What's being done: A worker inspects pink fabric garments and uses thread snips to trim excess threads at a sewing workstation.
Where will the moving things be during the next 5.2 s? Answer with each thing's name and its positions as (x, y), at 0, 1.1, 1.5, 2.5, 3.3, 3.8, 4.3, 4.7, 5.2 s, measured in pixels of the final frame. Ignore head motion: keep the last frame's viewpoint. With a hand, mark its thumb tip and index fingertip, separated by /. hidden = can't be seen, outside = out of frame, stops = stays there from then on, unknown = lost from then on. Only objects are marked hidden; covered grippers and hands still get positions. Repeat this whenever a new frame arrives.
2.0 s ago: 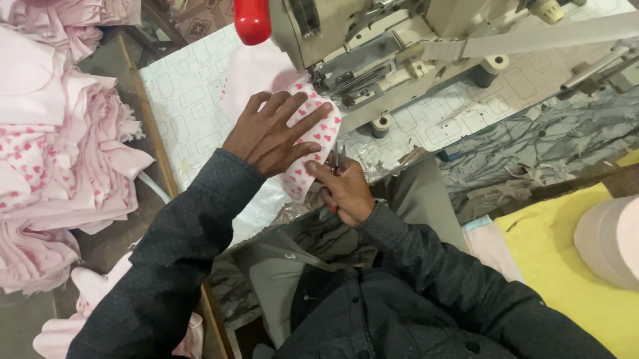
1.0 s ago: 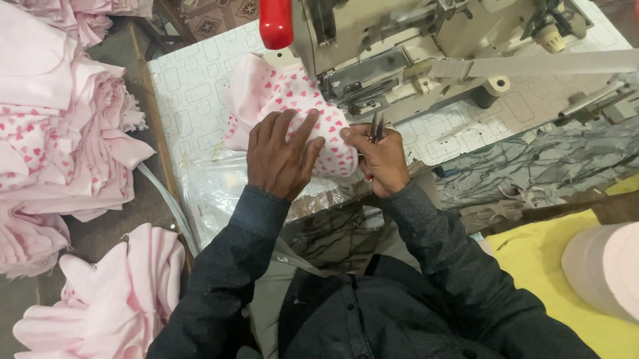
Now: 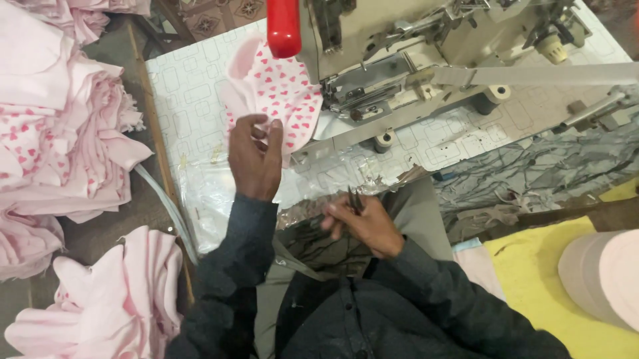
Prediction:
pink heart-print garment: (273, 95) (256, 88) (256, 88) (266, 86) (256, 75) stops
pink heart-print garment: (32, 62) hidden hidden (349, 272) (248, 207) (267, 169) (281, 158) (267, 143) (263, 155)
red-handled thread snips: (354, 203) (366, 248) (334, 225) (378, 214) (356, 173) (365, 150) (382, 146) (370, 151) (366, 165)
right hand: (328, 204)/(323, 210) (345, 255)/(342, 260) (310, 231)/(305, 222) (353, 219)/(350, 214) (325, 185)/(335, 179) (337, 148)/(340, 151) (353, 145)/(352, 152) (340, 145)/(342, 149) (341, 156)/(349, 162)

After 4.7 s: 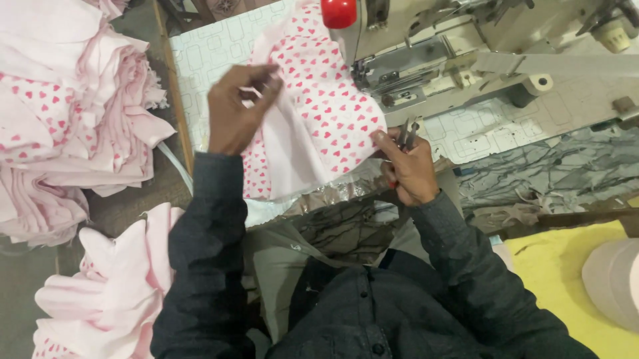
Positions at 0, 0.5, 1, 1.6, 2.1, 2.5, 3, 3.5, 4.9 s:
pink heart-print garment: (310, 125) (303, 134) (305, 140) (299, 148) (297, 152) (303, 146) (293, 137) (305, 132) (321, 130)
red-handled thread snips: (405, 140) (399, 154) (412, 156) (375, 206) (356, 206) (361, 172) (300, 136) (434, 145) (355, 165)
left hand: (281, 78)/(272, 62) (275, 158)/(270, 162) (365, 193)/(358, 197) (353, 204)/(347, 204) (354, 208)/(350, 207) (304, 150)/(271, 132) (288, 143)/(282, 142) (263, 170)/(251, 154) (352, 141)/(380, 107)
right hand: (374, 131)/(375, 137) (374, 144)/(380, 151) (392, 151)/(393, 158) (381, 205)/(373, 188) (361, 205)/(347, 199) (350, 172)/(345, 149) (299, 140)/(295, 130) (408, 133)/(404, 144) (326, 160)/(331, 169)

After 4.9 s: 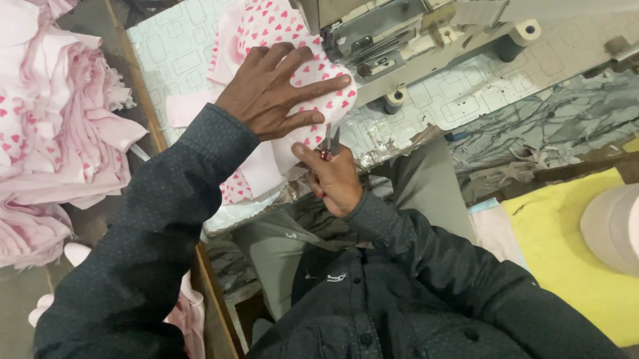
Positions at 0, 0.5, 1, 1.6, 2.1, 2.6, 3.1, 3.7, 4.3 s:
pink heart-print garment: (255, 25) (255, 25) (241, 14) (184, 125) (165, 162) (143, 179) (151, 172) (160, 172) (169, 172)
pink heart-print garment: (280, 115) (289, 122) (291, 120) (313, 128) stops
red-handled thread snips: (329, 147) (380, 122) (385, 109) (429, 133) (290, 138) (269, 148) (264, 154) (253, 181) (256, 188)
left hand: (322, 121)/(346, 80) (333, 142)/(333, 77) (227, 30)/(237, 34) (250, 138)/(228, 132) (265, 170)/(274, 173) (257, 181)/(273, 180) (254, 179)/(263, 180) (236, 193)/(227, 179) (249, 198)/(243, 186)
right hand: (297, 146)/(304, 155) (351, 120)/(357, 127) (343, 124)/(356, 107) (409, 144)/(414, 115) (295, 134)/(285, 130) (274, 142)/(270, 142) (267, 147)/(269, 149) (254, 195)/(252, 173) (259, 201)/(260, 184)

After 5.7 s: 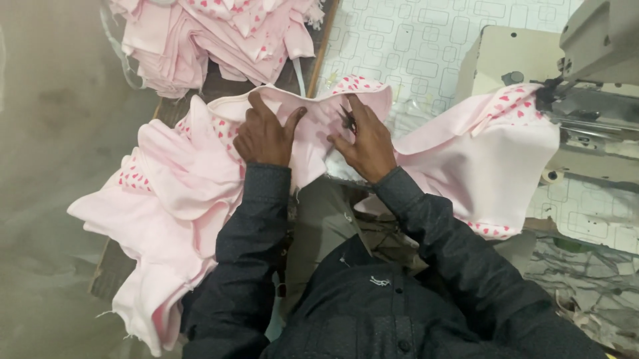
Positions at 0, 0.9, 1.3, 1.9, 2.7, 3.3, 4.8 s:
pink heart-print garment: (315, 120) (131, 126) (132, 219) (223, 157) stops
pink heart-print garment: (479, 160) (479, 160) (479, 160) (463, 164) (455, 181) (466, 151) (477, 115)
red-handled thread snips: (347, 120) (262, 38) (226, 201) (511, 236) (561, 193) (554, 194) (572, 188)
left hand: (303, 111)/(257, 98) outside/(10, 132) (134, 310)/(162, 271) (365, 171)/(393, 175) (372, 226)/(372, 222) (370, 200)/(395, 203) (408, 145)/(427, 150)
right hand: (329, 136)/(345, 95) (264, 34)/(244, 36) (225, 186)/(206, 194) (495, 229)/(489, 221) (528, 186)/(531, 183) (521, 191)/(531, 184) (545, 159)/(539, 162)

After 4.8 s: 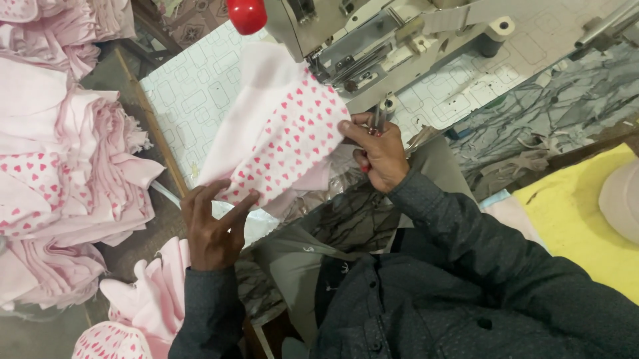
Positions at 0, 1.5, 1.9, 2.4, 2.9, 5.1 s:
pink heart-print garment: (278, 130) (310, 99) (271, 115) (273, 156) (299, 133) hidden
red-handled thread snips: (377, 125) (375, 95) (373, 100) (351, 121) (333, 139) (372, 132)
left hand: (243, 201)/(256, 194) (349, 121)/(347, 114) (303, 206)/(301, 204) (344, 246)/(345, 237) (342, 203)/(340, 193) unknown
right hand: (340, 124)/(345, 124) (339, 94)/(363, 94) (351, 101)/(365, 98) (323, 175)/(321, 168) (309, 150)/(313, 147) (331, 140)/(359, 127)

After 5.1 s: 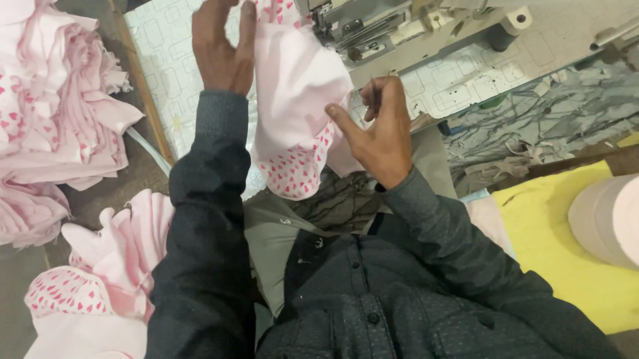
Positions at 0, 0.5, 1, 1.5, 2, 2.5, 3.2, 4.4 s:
pink heart-print garment: hidden (310, 92) (304, 110) (303, 112) (303, 115) (302, 96) (279, 48) (272, 48)
red-handled thread snips: (377, 103) (387, 95) (381, 94) (386, 87) (382, 88) (406, 84) (374, 88) (377, 72)
right hand: (332, 105)/(364, 95) (360, 111)/(353, 93) (355, 128)/(350, 105) (358, 91)/(355, 96) (349, 104)/(354, 103) (361, 100)/(366, 96) (349, 80)/(341, 83) (343, 71)/(341, 77)

